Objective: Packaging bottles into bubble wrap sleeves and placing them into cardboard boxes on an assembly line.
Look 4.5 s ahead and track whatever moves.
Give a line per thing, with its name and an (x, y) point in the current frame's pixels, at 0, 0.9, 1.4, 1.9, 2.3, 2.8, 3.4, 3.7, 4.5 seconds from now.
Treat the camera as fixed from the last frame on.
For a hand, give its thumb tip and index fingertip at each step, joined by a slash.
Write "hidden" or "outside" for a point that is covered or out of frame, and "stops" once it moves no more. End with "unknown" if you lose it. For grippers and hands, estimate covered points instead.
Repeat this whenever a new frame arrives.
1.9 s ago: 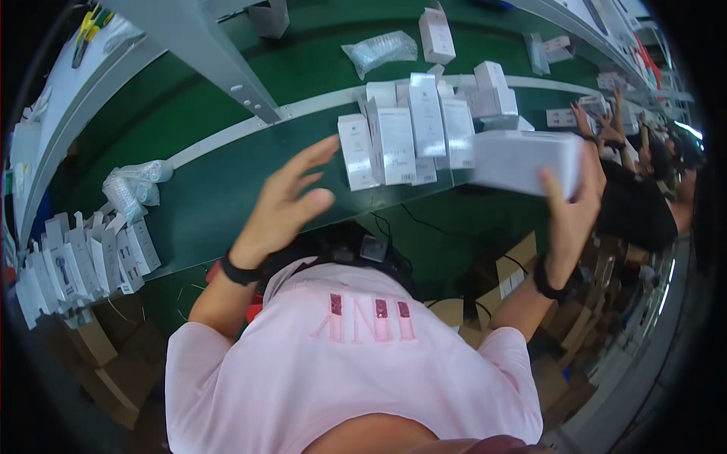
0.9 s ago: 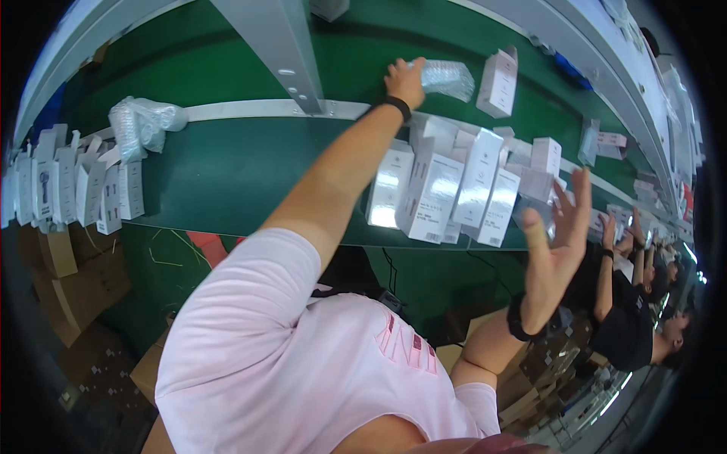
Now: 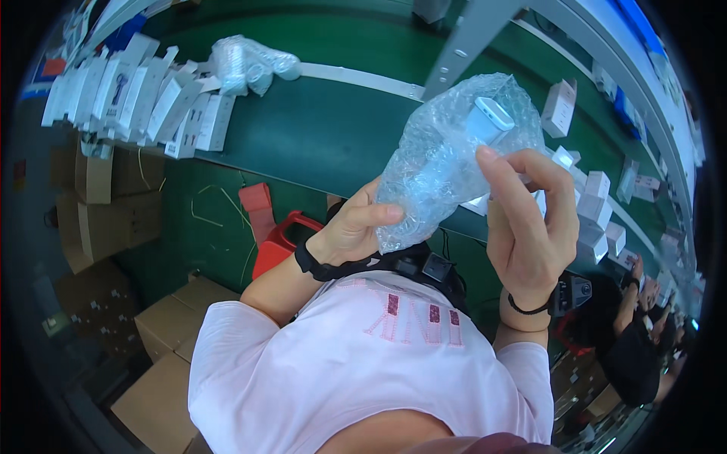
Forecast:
bubble-wrapped light blue device: (454, 159) (449, 232) (476, 222) (525, 113) (470, 137) (518, 169) (353, 160) (276, 165) hidden
white product box: (431, 10) (417, 4) (354, 153) (375, 167) (364, 204) (363, 209) (352, 194) (300, 181) (338, 197)
left hand: (396, 211)/(429, 170) outside (345, 108)/(379, 134) (359, 190)/(355, 129) (344, 184)/(365, 152) (344, 171)/(380, 155) (322, 145)/(350, 126) (267, 166)/(278, 144) (302, 111)/(342, 127)
right hand: (501, 186)/(488, 158) (465, 204)/(475, 182) (516, 159)/(514, 151) (589, 83)/(564, 60) (478, 41)/(497, 40) (564, 103)/(562, 79) (331, 170)/(342, 131) (337, 159)/(330, 142) (326, 147)/(325, 136)

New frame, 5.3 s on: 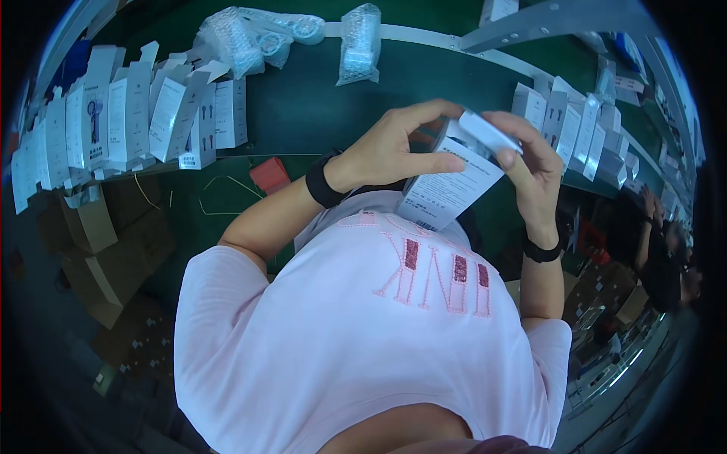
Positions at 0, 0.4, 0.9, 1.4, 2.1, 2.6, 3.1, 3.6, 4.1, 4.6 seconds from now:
white product box: (452, 176) (467, 182) (642, 202) (594, 189) (597, 179) (598, 171) hidden hidden hidden hidden
bubble-wrapped light blue device: (359, 45) (359, 45) (359, 45) (359, 45) (359, 45) (359, 45) (359, 45) (359, 45) (363, 38) (447, 70)
white product box: (498, 11) (498, 11) outside outside (470, 125) (462, 143) (454, 108) (447, 112) stops
white product box: (628, 89) (628, 89) (628, 89) (628, 89) (612, 74) (628, 86) (560, 139) (528, 120) stops
small white accessory bag: hidden hidden hidden hidden (512, 103) (512, 103) (512, 103) (504, 98) (482, 87) (480, 88)
left hand: (458, 172)/(461, 121) (484, 170)/(493, 124) outside outside (446, 113)/(474, 124) (451, 133)/(452, 133) (465, 109)/(457, 83) (502, 116)/(503, 104) (373, 65)/(342, 43) (418, 141)/(423, 76)
right hand: (497, 156)/(495, 115) (505, 181)/(501, 150) (655, 215)/(672, 224) (605, 189)/(617, 195) (617, 73)/(628, 72) (643, 97)/(647, 96) (580, 102)/(575, 93) (536, 94)/(549, 66) (483, 78)/(487, 70) (509, 61)/(523, 50)

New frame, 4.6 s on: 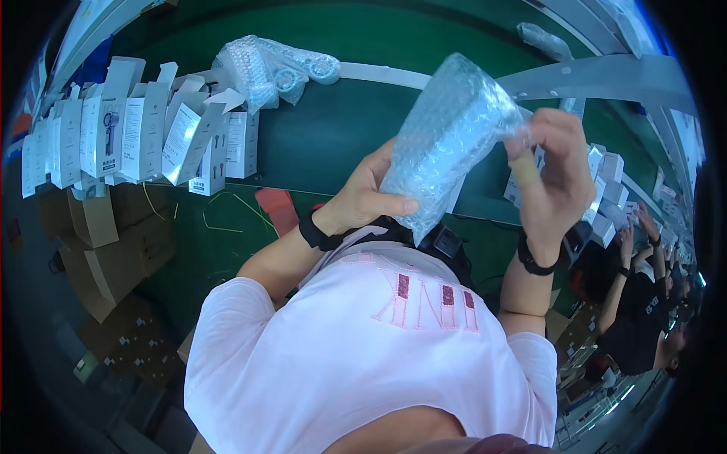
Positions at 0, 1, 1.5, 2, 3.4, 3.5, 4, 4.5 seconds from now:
bubble-wrapped light blue device: (449, 145) (571, 191) (598, 170) (574, 170) (397, 152) (419, 162) (415, 193) hidden
white product box: (446, 166) (439, 169) (471, 214) (468, 225) (397, 199) (412, 208) (415, 222) (420, 220)
small white accessory bag: (486, 139) (479, 145) hidden hidden (480, 115) (442, 158) hidden hidden
left hand: (415, 208)/(427, 139) (443, 142)/(431, 105) (485, 168)/(502, 175) (490, 195)/(495, 161) (362, 138)/(369, 115) (385, 147)/(392, 116) (397, 187)/(398, 132) (413, 213)/(422, 162)
right hand: (508, 142)/(523, 133) (604, 186)/(603, 171) (669, 204)/(665, 177) (661, 198)/(650, 157) (511, 102)/(512, 94) (518, 123)/(527, 104) (525, 149)/(534, 92) (454, 215)/(448, 184)

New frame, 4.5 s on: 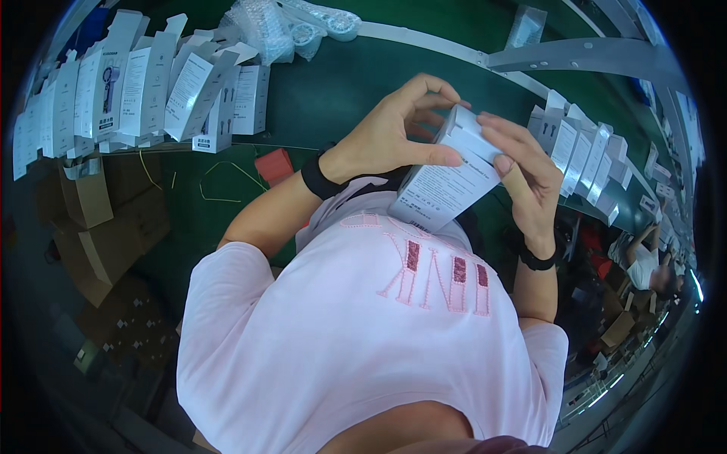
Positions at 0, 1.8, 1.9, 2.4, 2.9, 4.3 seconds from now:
white product box: (449, 173) (612, 205) (607, 200) hidden hidden hidden
bubble-wrapped light blue device: hidden outside (431, 21) (495, 107) (452, 93) (437, 33)
left hand: (453, 158)/(460, 110) outside (389, 4)/(385, 1) (465, 111)/(486, 95) (405, 84)/(430, 68) (434, 19)/(426, 8)
right hand: (497, 161)/(490, 130) (616, 197)/(614, 201) (619, 202)/(616, 204) (628, 184)/(637, 168) (524, 160)/(577, 57) (468, 69)/(494, 27)

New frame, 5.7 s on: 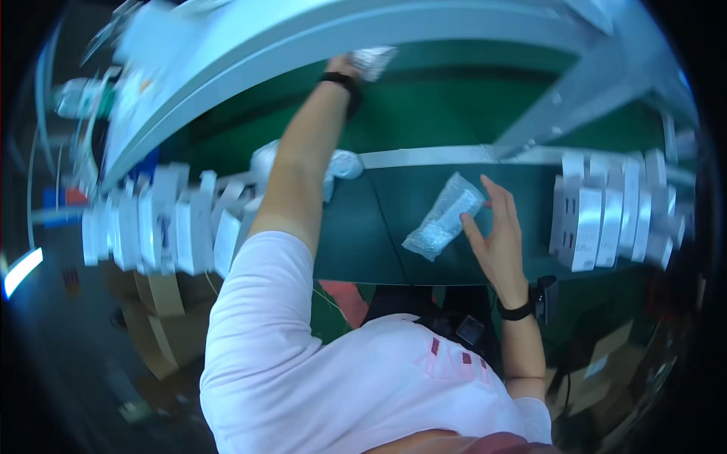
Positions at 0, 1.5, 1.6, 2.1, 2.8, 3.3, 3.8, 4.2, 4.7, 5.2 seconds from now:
white product box: (577, 225) (577, 225) (577, 225) (577, 225) (525, 219) (562, 309) (544, 313) (533, 305) (498, 289) (481, 275)
bubble-wrapped light blue device: (444, 216) (529, 290) (537, 293) (609, 316) (653, 281) (650, 276) (629, 289) (632, 293) (583, 265) (562, 234)
clear bubble wrap packet: (373, 61) (381, 45) (381, 45) (381, 45) hidden hidden hidden hidden hidden hidden
left hand: (346, 37)/(354, 37) (510, 266)/(550, 311) (526, 269)/(554, 319) (574, 263)/(563, 245) (526, 174)/(528, 174) (554, 284)/(603, 254) (516, 283)/(582, 254) (505, 253)/(565, 243) (495, 222)/(526, 243) (478, 240)/(511, 263)
right hand: (469, 217)/(487, 178) (577, 312)/(596, 303) (583, 309)/(603, 303) (641, 303)/(642, 260) (653, 265)/(685, 224) (663, 259)/(685, 225) (639, 272)/(650, 265) (645, 275)/(680, 226) (586, 203)/(572, 191) (556, 180)/(556, 176)

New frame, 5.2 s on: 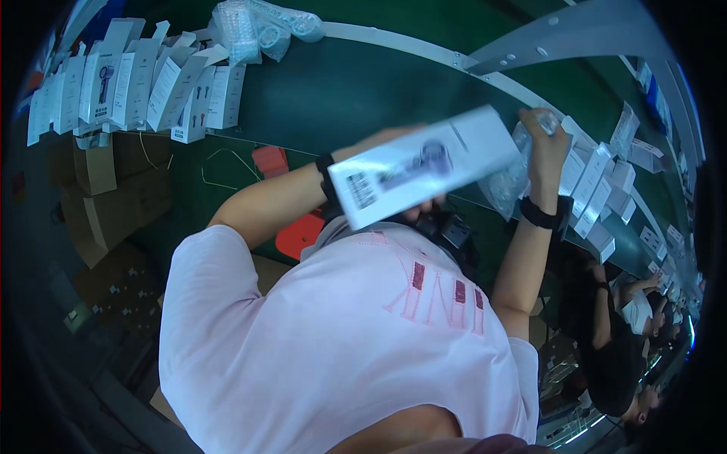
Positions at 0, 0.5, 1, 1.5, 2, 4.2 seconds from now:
white product box: (418, 170) (410, 159) (430, 256) (407, 230) (416, 208) (393, 138)
bubble-wrapped light blue device: (513, 170) (558, 176) (522, 182) (515, 203) (464, 216) hidden
left hand: (426, 129)/(453, 164) (426, 150)/(419, 116) (424, 248)/(445, 208) (449, 172)/(463, 175) (429, 155)/(450, 139) (357, 65)/(383, 67)
right hand: (525, 116)/(526, 114) (616, 163)/(615, 150) (620, 218)/(633, 201) (624, 270)/(636, 247) (494, 275)/(510, 203) (559, 77)/(568, 59)

